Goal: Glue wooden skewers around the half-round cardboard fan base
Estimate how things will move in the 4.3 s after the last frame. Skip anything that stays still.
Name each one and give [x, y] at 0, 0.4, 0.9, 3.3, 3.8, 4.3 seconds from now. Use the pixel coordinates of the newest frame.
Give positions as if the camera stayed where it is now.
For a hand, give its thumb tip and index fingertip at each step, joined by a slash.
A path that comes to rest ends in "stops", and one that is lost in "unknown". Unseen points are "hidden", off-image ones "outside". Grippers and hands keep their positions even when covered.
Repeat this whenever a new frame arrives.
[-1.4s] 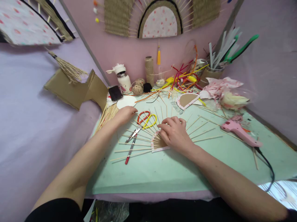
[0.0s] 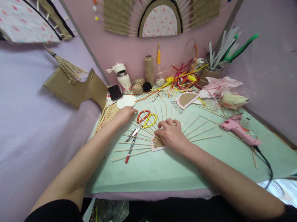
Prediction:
left hand: [133, 113]/[137, 112] [133, 113]/[137, 112] [133, 113]/[137, 112] [142, 128]/[143, 131] [140, 129]/[140, 135] [136, 119]/[138, 120]

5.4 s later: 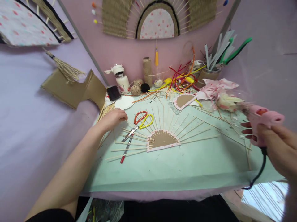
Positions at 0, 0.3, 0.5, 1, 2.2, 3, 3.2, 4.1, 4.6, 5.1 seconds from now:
pink hot glue gun: [261, 119] [203, 129] [180, 133] [166, 136] [165, 137] [168, 137] [168, 136] [179, 138] [181, 138] [191, 134]
left hand: [125, 118]/[126, 121] [126, 119]/[127, 122] [125, 119]/[126, 122] [124, 119]/[125, 122] [124, 120]/[125, 122] [125, 120]/[126, 122] [125, 120]/[126, 123] [128, 120]/[129, 124] [130, 121]/[131, 123] [130, 121]/[131, 122]
right hand: [252, 124]/[248, 130] [203, 134]/[198, 145] [180, 137]/[182, 151] [167, 139]/[174, 150] [166, 139]/[174, 150] [169, 140]/[175, 152] [170, 140]/[176, 153] [180, 142]/[187, 156] [182, 142]/[186, 155] [192, 139]/[195, 152]

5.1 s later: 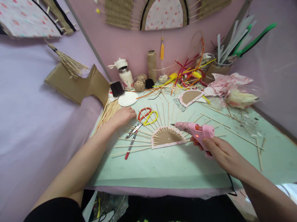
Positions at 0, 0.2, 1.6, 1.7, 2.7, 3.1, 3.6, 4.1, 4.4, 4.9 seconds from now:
pink hot glue gun: [200, 132] [207, 130] [255, 126] [257, 127] [255, 136] stops
left hand: [134, 118]/[135, 119] [135, 118]/[135, 118] [132, 115]/[134, 113] [132, 115]/[134, 112] [132, 114]/[134, 112] stops
right hand: [200, 137]/[202, 150] [208, 134]/[205, 146] [251, 131]/[264, 131] [253, 130]/[264, 131] [211, 129]/[206, 125] [161, 134]/[158, 135] [156, 135]/[154, 135] stops

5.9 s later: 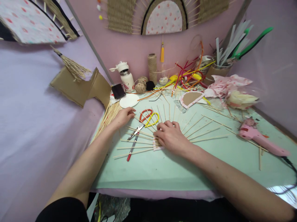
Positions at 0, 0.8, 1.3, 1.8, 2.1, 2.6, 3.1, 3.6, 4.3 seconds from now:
left hand: [134, 114]/[136, 112] [130, 114]/[132, 110] [139, 128]/[142, 129] [140, 130]/[143, 133] [141, 130]/[143, 133] [141, 131]/[143, 134] [140, 130]/[141, 134] [140, 130]/[141, 133] [141, 128]/[141, 131]
right hand: [158, 136]/[156, 138] [168, 128]/[161, 128] [164, 130]/[161, 131] [165, 131]/[161, 132] [165, 131]/[161, 133] [165, 131]/[161, 133] [165, 131]/[161, 132] [165, 131]/[161, 132] [164, 138]/[156, 140]

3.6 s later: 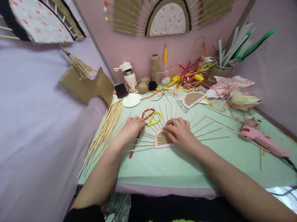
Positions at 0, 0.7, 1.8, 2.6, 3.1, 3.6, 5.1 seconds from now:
left hand: [142, 128]/[143, 132] [144, 126]/[143, 130] [130, 124]/[133, 125] stops
right hand: [167, 130]/[163, 131] [166, 137]/[158, 138] [165, 137]/[157, 138] [167, 132]/[160, 133] [161, 132]/[157, 134] [167, 133]/[161, 135] [164, 137]/[160, 138]

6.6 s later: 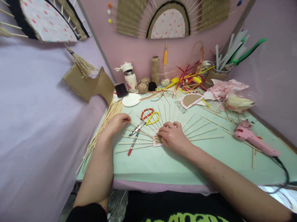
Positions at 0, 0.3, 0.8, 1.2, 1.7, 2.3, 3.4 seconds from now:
right hand: [162, 136]/[159, 137] [162, 135]/[160, 138] [162, 135]/[159, 138] [162, 135]/[159, 138] [162, 136]/[159, 137] [168, 133]/[165, 134] [163, 136]/[160, 136]

